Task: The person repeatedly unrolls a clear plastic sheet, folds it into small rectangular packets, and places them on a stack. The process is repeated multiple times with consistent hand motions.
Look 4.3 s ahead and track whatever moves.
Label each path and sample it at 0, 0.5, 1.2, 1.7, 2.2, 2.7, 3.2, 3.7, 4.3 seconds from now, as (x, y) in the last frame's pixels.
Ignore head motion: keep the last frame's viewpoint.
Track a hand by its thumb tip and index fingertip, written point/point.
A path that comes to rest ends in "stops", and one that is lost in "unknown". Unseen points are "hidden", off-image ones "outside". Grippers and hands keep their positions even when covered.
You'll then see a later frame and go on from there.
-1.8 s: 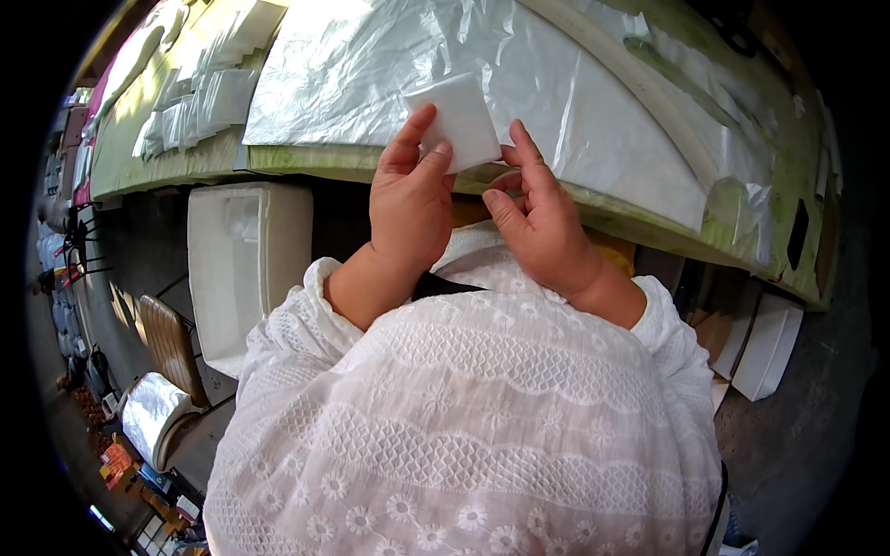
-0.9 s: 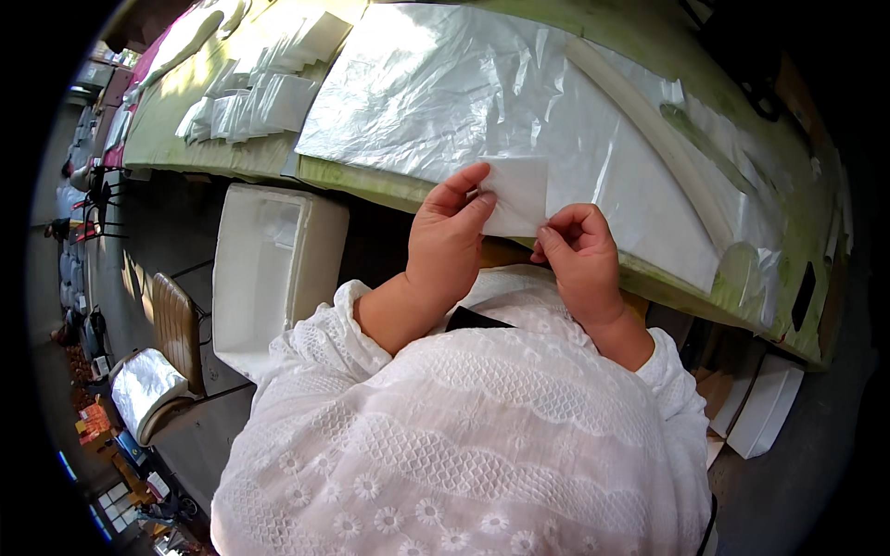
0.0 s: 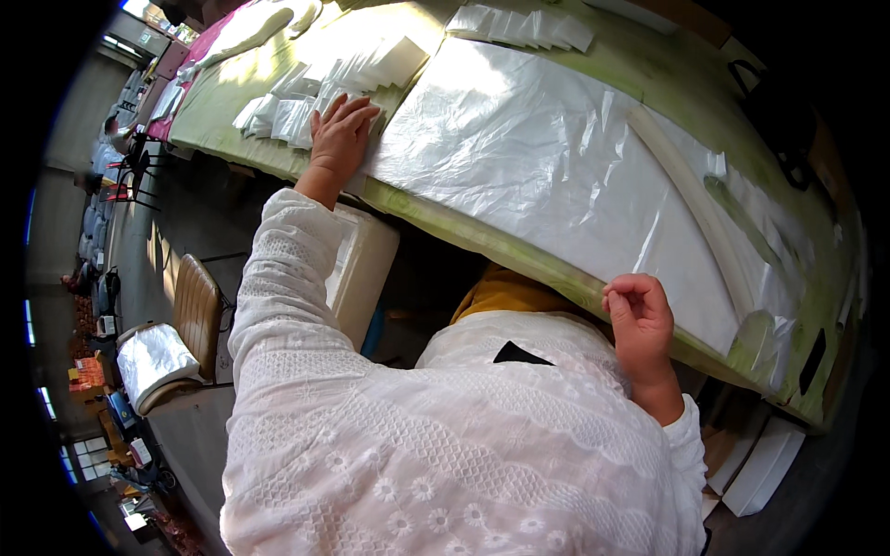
long white rod: (699, 202) (687, 203) (673, 256) (683, 250) (683, 250) (661, 245) (665, 239) (627, 219) (608, 212)
thin white plastic sheet: (570, 174) (570, 174) (570, 174) (588, 199) (586, 182) (561, 176) (548, 160) (548, 160) (539, 152)
left hand: (368, 121)/(375, 112) (372, 125)/(381, 113) (613, 216)/(629, 176) (623, 236)/(638, 198) (668, 251)/(672, 232) (544, 119)/(543, 98) (630, 230)/(651, 195) (640, 253)/(650, 231) (610, 236)/(631, 227)
right hand: (609, 297)/(614, 288) (713, 295)/(727, 264) (637, 350)/(673, 311) (744, 351)/(767, 342) (634, 357)/(654, 325) (623, 348)/(636, 324) (600, 348)/(616, 315) (654, 288)/(667, 269) (763, 224)/(777, 226)

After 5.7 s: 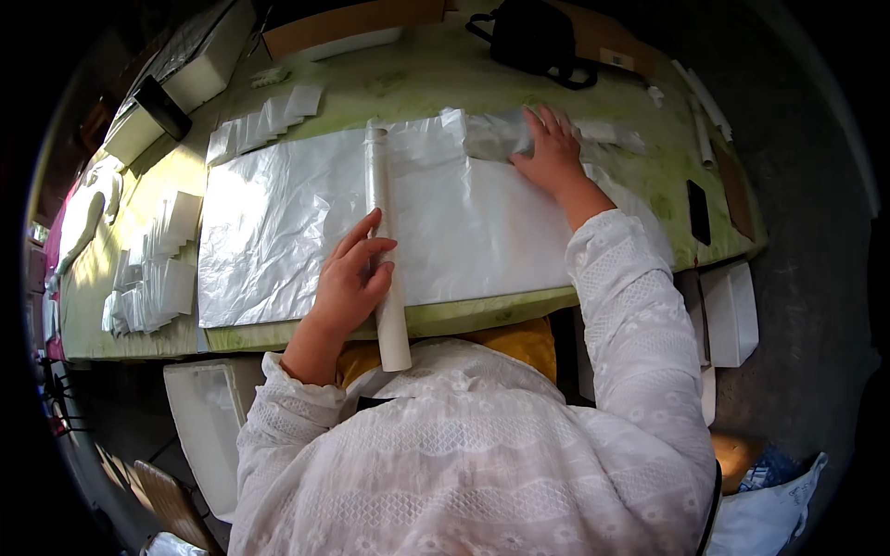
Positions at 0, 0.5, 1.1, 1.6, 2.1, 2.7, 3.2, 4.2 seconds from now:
long white rod: (384, 239) (375, 242) (370, 243) (376, 244) (374, 241) (373, 240) (371, 244) (348, 235)
thin white plastic sheet: (341, 208) (338, 212) (336, 212) (337, 214) (348, 204) (342, 212) (324, 221) (290, 225)
left hand: (383, 269)/(389, 249) (373, 279)/(380, 261) (371, 277)/(379, 258) (377, 287)/(382, 265) (373, 279)/(380, 259) (371, 281)/(379, 261) (370, 278)/(375, 255) (373, 269)/(379, 232)
right hand: (515, 153)/(526, 108) (474, 132)/(474, 121) (539, 110)/(531, 96) (468, 126)/(461, 111) (478, 102)/(469, 95) (596, 136)/(591, 125) (526, 198)/(518, 173) (404, 192)/(415, 156)

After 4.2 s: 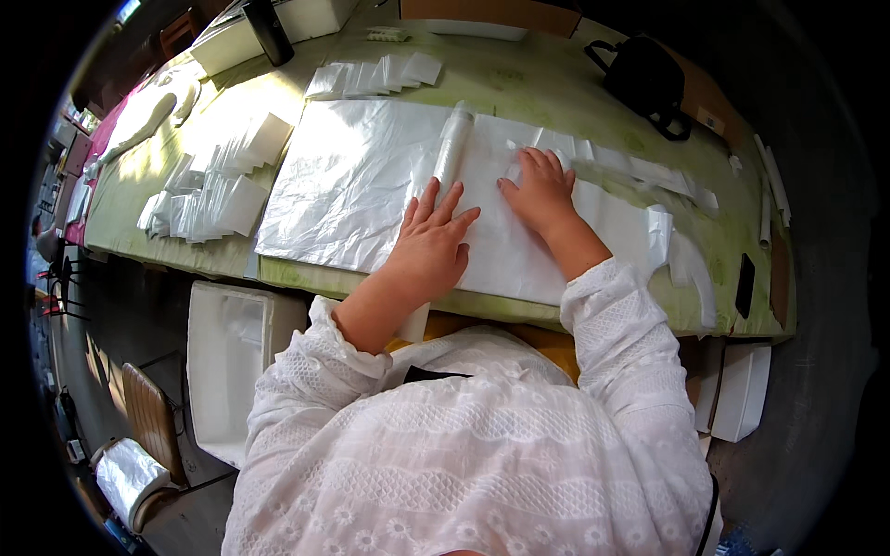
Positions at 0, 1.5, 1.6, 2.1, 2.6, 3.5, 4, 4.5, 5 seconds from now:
long white rod: (437, 208) (323, 197) (310, 190) (291, 167) (451, 196) (450, 193) (476, 191) (515, 259) (548, 230)
thin white plastic sheet: (382, 181) (326, 172) (318, 160) (298, 141) (447, 166) (443, 159) (464, 140) (451, 151) (441, 220)
left hand: (456, 248)/(473, 215) (332, 206)/(331, 164) (332, 200)/(323, 158) (310, 160)/(289, 139) (465, 170)/(445, 145) (474, 175)/(420, 141) (486, 136)/(439, 97) (422, 104)/(427, 93) (457, 174)/(458, 172)
right hand: (501, 185)/(518, 155) (415, 342)/(405, 335) (422, 342)/(413, 336) (442, 335)/(430, 320) (451, 298)/(469, 247) (470, 290)/(484, 239) (506, 304)/(521, 254) (560, 377)/(550, 322) (589, 335)/(600, 283)

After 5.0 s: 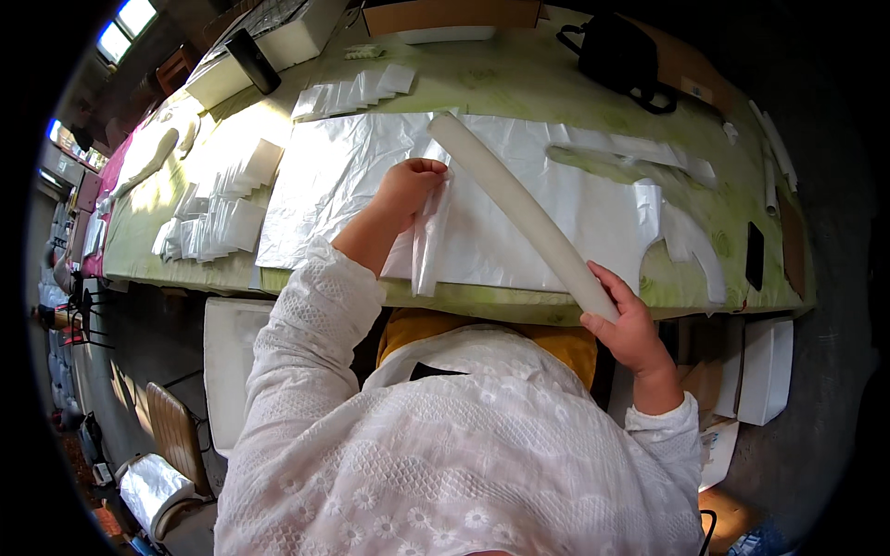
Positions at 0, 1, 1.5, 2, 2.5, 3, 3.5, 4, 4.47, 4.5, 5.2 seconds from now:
long white rod: (533, 218) (533, 195) stops
thin white plastic sheet: (431, 220) (462, 265) (460, 229) (457, 215) (480, 272) (488, 262) (484, 251) (486, 248) (483, 244) (484, 245) (474, 242)
left hand: (441, 174)/(443, 172) (437, 369)/(446, 305) (450, 282)/(447, 245) (470, 268)/(463, 210) (457, 327)/(495, 281) (458, 281)/(460, 269) (460, 257)/(452, 255) (461, 257)/(456, 245) (463, 271)/(437, 205) stops
right hand: (582, 321)/(591, 266) (482, 304)/(454, 276) (474, 259)/(479, 260) (476, 234)/(486, 237) (501, 298)/(501, 279) (498, 293)/(501, 281) (492, 274)/(508, 273) (499, 262)/(513, 268) (498, 264)/(521, 222) (498, 265)/(523, 218) (489, 264)/(512, 206)

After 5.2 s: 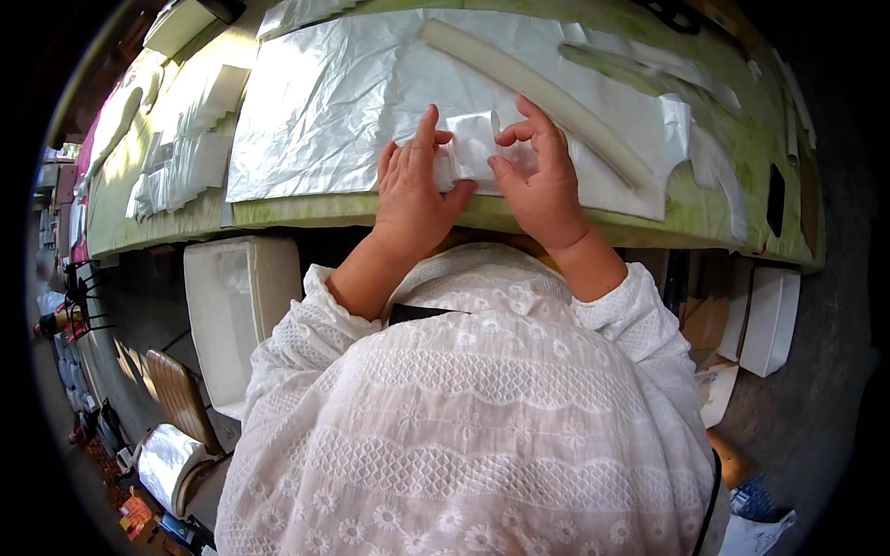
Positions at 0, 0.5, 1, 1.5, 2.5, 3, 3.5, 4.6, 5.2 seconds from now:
thin white plastic sheet: (474, 146) (478, 148) (473, 166) (480, 179) (492, 158) (486, 158) (481, 156) (484, 153) (492, 154)
left hand: (464, 186)/(431, 111) (464, 187)/(433, 112) (436, 189)/(459, 144) (447, 193)/(476, 171) (459, 179)/(465, 163) (473, 184)/(469, 132) (474, 184)/(471, 130) (470, 184)/(463, 137) (465, 172)/(460, 129)
right hand: (492, 172)/(520, 104) (490, 151)/(509, 92) (484, 245)/(468, 185) (488, 243)/(487, 162) (519, 188)/(512, 157) (503, 181)/(512, 138) (492, 169)/(500, 142) (495, 148)/(513, 110) (517, 176)/(532, 138)

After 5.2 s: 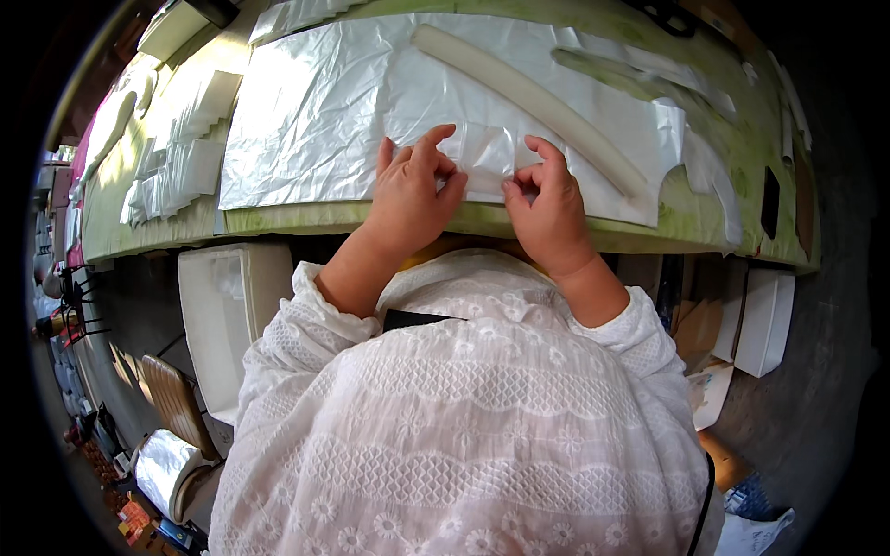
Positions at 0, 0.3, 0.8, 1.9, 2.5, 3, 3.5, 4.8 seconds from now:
thin white plastic sheet: (484, 161) (492, 165) (491, 156) (492, 230) (264, 141) (221, 156) (209, 165) hidden
left hand: (457, 179)/(452, 135) (472, 183)/(488, 138) (466, 225)/(472, 193) (478, 251)/(480, 236) (258, 164)/(259, 143) (224, 157)/(227, 143) (211, 166)/(214, 150) (455, 164)/(457, 135)
right hand: (509, 183)/(524, 144) (511, 187)/(511, 162) (506, 179)/(511, 158) (505, 238)/(507, 238) (517, 253)/(520, 231) (502, 256)/(500, 241) (565, 211)/(572, 189) (683, 156)/(698, 156)

